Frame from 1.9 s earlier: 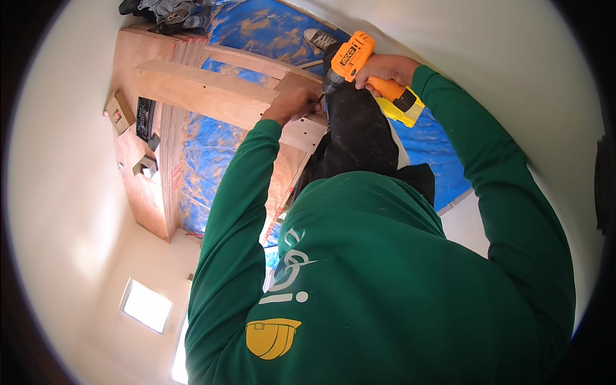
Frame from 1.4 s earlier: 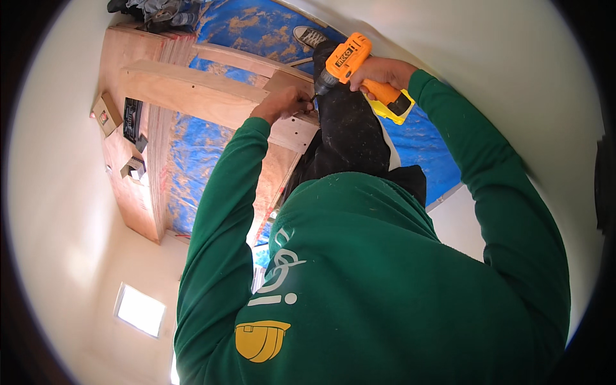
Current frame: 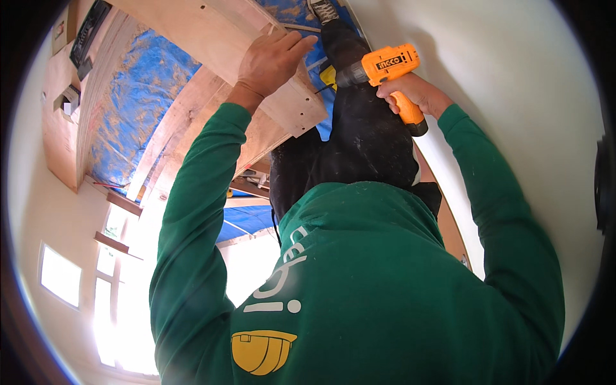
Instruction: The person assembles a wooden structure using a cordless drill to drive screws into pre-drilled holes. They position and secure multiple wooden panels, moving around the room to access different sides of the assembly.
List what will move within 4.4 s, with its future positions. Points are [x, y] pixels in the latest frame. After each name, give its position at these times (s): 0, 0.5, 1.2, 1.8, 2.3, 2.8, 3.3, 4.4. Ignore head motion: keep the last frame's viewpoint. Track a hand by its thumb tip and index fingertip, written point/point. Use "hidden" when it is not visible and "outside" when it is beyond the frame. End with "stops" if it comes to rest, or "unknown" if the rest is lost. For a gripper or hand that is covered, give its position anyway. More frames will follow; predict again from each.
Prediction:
orange cordless drill: [390, 65] [389, 65] [387, 60] [376, 8] [229, 300] [229, 275] [225, 247] [272, 236]
handful of black screws: hidden hidden hidden [273, 214] [306, 276] [302, 274] [297, 271] hidden
left hand: [303, 52]/[313, 41] [306, 50]/[324, 37] [315, 48]/[328, 34] [259, 214]/[261, 208] [302, 280]/[295, 275] [300, 278]/[294, 272] [291, 273]/[288, 269] [293, 297]/[292, 295]
right hand: [379, 93]/[378, 89] [380, 93]/[377, 90] [382, 91]/[378, 87] [371, 51]/[367, 41] [247, 292]/[242, 284] [247, 273]/[244, 266] [242, 248]/[240, 241] [283, 240]/[287, 233]

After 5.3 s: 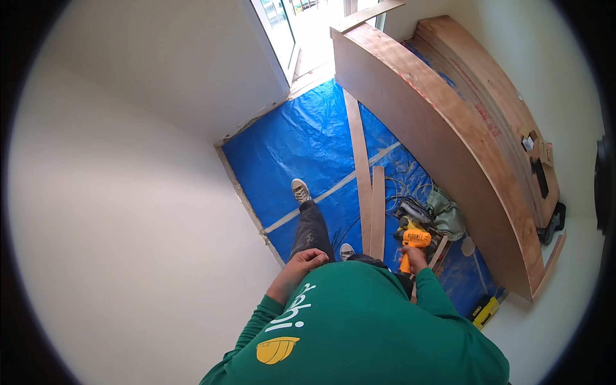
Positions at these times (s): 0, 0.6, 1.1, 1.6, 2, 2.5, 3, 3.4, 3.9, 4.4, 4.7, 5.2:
orange cordless drill: [415, 238] [391, 218] [368, 152] [359, 133] [290, 133] [282, 147] [301, 135] [285, 131] [292, 123] [290, 123] [291, 121] [283, 143]
left hand: [324, 254]/[327, 257] [271, 128]/[275, 135] [289, 45]/[291, 49] [322, 19]/[320, 22] [302, 45]/[309, 48] [308, 59]/[310, 61] [293, 50]/[291, 53] [295, 56]/[294, 61] stops
right hand: [401, 249]/[402, 247] [374, 225]/[375, 226] [356, 156]/[357, 158] [340, 126]/[342, 130] [293, 126]/[293, 131] [282, 138]/[284, 143] [290, 125]/[290, 128] [280, 126]/[279, 129] [285, 118]/[283, 120] [291, 116]/[288, 118] [290, 117]/[287, 118] [291, 137]/[288, 140]

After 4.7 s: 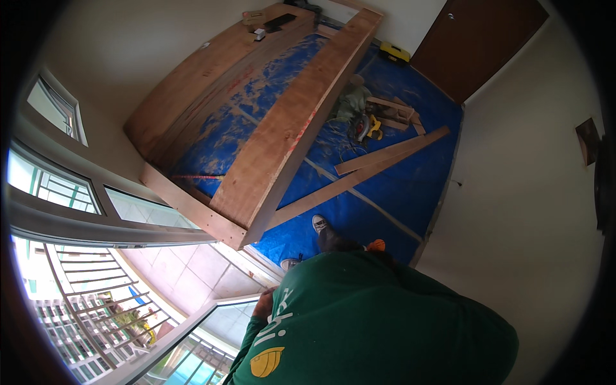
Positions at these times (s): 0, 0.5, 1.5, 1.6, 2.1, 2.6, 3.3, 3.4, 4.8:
orange cordless drill: [376, 245] [386, 247] [344, 218] [351, 213] [362, 267] [341, 232] [271, 286] [273, 285] [235, 300]
left hand: [276, 287]/[280, 289] [286, 287]/[290, 286] [230, 258]/[236, 257] [235, 258]/[239, 256] [218, 271]/[221, 270] [216, 254]/[220, 257] [183, 261]/[189, 261] [184, 260]/[189, 259] [172, 267]/[175, 269]
right hand: [373, 248]/[372, 252] [378, 244]/[379, 246] [342, 231]/[340, 228] [345, 229]/[344, 225] [347, 264]/[347, 262] [329, 243]/[331, 243] [254, 283]/[261, 279] [255, 284]/[262, 279] [221, 297]/[225, 296]

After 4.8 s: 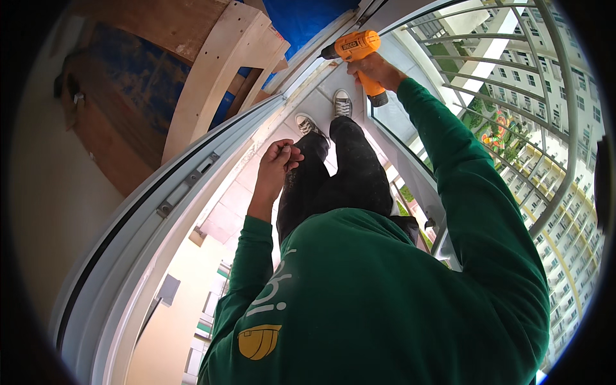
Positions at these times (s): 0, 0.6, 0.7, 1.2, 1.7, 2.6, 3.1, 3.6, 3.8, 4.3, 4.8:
orange cordless drill: [355, 47] [346, 98] [346, 110] [319, 142] [302, 195] [385, 245] [391, 252] [360, 141] [357, 116] [345, 102] [347, 108]
handful of black screws: hidden hidden hidden hidden hidden hidden hidden [288, 120] [294, 101] [301, 107] [310, 114]
left hand: [288, 146]/[293, 142] [296, 150]/[301, 147] [296, 157]/[301, 155] [279, 166]/[285, 167] [281, 163]/[282, 162] [290, 124]/[290, 129] [298, 132]/[300, 129] [286, 113]/[289, 108] [293, 92]/[297, 90] [301, 97]/[305, 100] [321, 112]/[321, 115]
right hand: [349, 69]/[348, 65] [325, 112]/[328, 106] [328, 124]/[331, 118] [316, 170]/[318, 159] [312, 215]/[314, 199] [367, 251]/[372, 235] [377, 259]/[388, 243] [340, 155]/[343, 143] [335, 127]/[338, 119] [325, 109]/[328, 103] [327, 116]/[329, 108]

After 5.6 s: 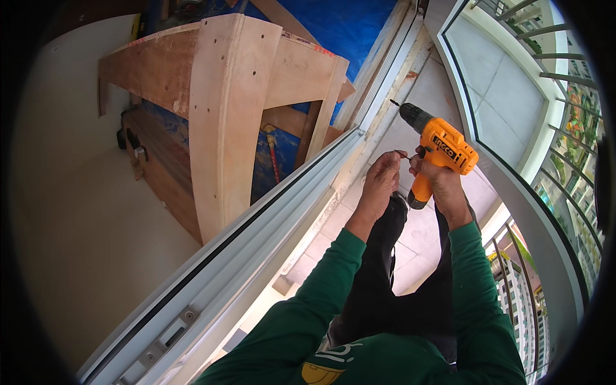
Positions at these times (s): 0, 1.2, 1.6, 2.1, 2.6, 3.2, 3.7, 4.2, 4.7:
orange cordless drill: [446, 147] [429, 149] [428, 148] [425, 148] [429, 149] stops
left hand: [394, 153]/[405, 157] [372, 242]/[369, 240] [371, 241]/[367, 240] [369, 245]/[366, 245] stops
right hand: [419, 160]/[420, 147] [407, 163]/[410, 154] [406, 163]/[409, 156] [405, 163]/[406, 159] [409, 165]/[411, 156] unknown

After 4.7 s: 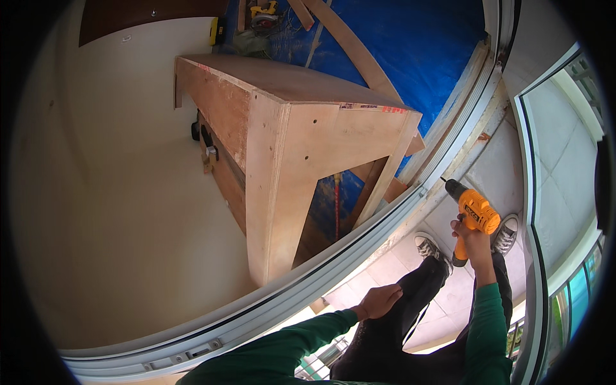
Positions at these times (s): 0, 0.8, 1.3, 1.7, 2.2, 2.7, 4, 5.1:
orange cordless drill: [476, 212] [478, 210] [479, 210] [477, 214] [470, 187] [448, 137] [423, 119] [422, 114]
left hand: [400, 293]/[398, 292] [402, 294]/[400, 293] [401, 295]/[400, 293] [355, 230]/[359, 227] [229, 144]/[244, 144] [226, 143]/[242, 142] [335, 173]/[333, 163] [309, 153]/[309, 149]
right hand: [455, 224]/[460, 213] [457, 223]/[461, 209] [456, 223]/[460, 209] [452, 223]/[458, 212] [444, 201]/[450, 188] [420, 157]/[422, 145] [397, 139]/[397, 131] [397, 137]/[392, 122]

